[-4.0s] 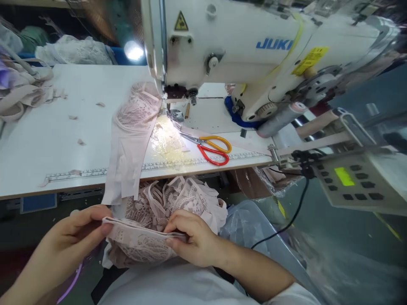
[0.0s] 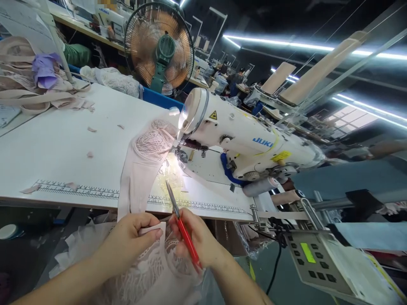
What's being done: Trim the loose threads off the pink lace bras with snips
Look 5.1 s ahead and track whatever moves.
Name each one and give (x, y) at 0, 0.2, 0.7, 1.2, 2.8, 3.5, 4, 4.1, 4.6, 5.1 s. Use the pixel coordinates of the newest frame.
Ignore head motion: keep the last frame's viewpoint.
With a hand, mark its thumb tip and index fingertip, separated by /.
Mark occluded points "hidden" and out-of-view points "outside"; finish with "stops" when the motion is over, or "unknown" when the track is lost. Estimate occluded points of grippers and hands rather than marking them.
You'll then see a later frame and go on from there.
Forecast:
red and orange handled scissors: (181, 225) (186, 249) (184, 254) (183, 255) (146, 304) outside outside outside outside (149, 297)
pink lace bra: (153, 267) (148, 264) (145, 266) (145, 265) (116, 283) outside outside outside (104, 271) (113, 262)
left hand: (164, 229)/(155, 240) (163, 229)/(157, 238) (162, 229)/(153, 237) (163, 229)/(152, 236) (105, 251)/(108, 254) outside unknown
right hand: (168, 253)/(174, 230) (180, 280)/(186, 252) (172, 286)/(187, 261) (173, 268)/(187, 262) (152, 278)/(146, 281) outside outside outside (147, 294)/(136, 281) (151, 286)/(137, 275)

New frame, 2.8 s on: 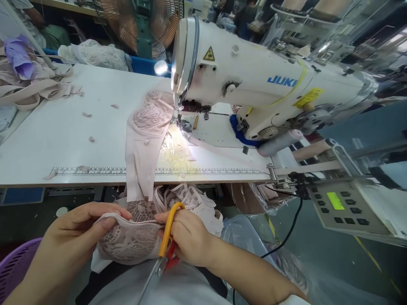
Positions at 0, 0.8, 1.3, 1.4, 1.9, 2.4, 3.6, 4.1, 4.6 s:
red and orange handled scissors: (163, 252) outside (166, 297) (164, 289) (163, 257) (165, 247) (167, 245) (170, 235) (168, 235)
pink lace bra: (132, 239) (108, 297) (111, 272) (110, 266) (120, 231) (127, 224) (125, 232) (130, 235) (119, 248)
left hand: (117, 216)/(119, 219) (77, 286)/(85, 292) unknown
right hand: (166, 234)/(160, 236) (160, 293)/(153, 298) (156, 278)/(151, 274) (157, 271)/(149, 261) (164, 246)/(151, 237) (167, 240)/(151, 232) (166, 237)/(154, 234) (162, 237)/(169, 239) unknown

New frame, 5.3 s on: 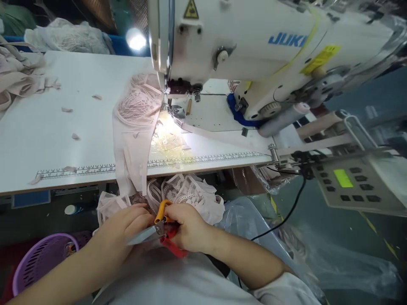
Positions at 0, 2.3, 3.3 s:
red and orange handled scissors: (162, 229) (211, 215) (203, 208)
pink lace bra: (145, 237) (197, 225) (196, 216)
left hand: (150, 231)/(156, 229) (195, 222)/(197, 215) (188, 199)/(193, 204)
right hand: (158, 238)/(174, 228) (205, 218)/(220, 216) (205, 213)/(207, 206)

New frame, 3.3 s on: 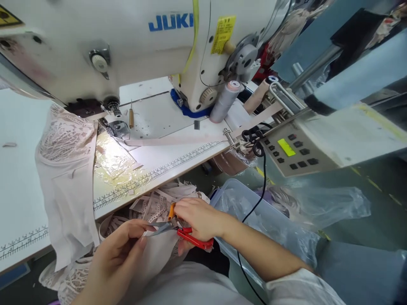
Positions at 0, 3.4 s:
red and orange handled scissors: (177, 227) (92, 176)
right hand: (180, 232)/(180, 222) (85, 184)/(99, 176)

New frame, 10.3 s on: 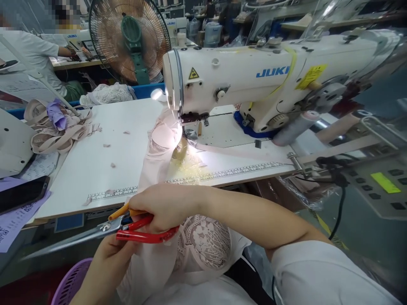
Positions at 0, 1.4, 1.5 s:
red and orange handled scissors: (118, 229) (175, 248) (177, 245)
pink lace bra: (148, 267) (137, 271) (137, 272)
left hand: (142, 233)/(144, 239) (132, 242)/(132, 258) (134, 244)/(135, 258)
right hand: (145, 230)/(147, 220) (173, 269)/(187, 258) (174, 267)/(187, 256)

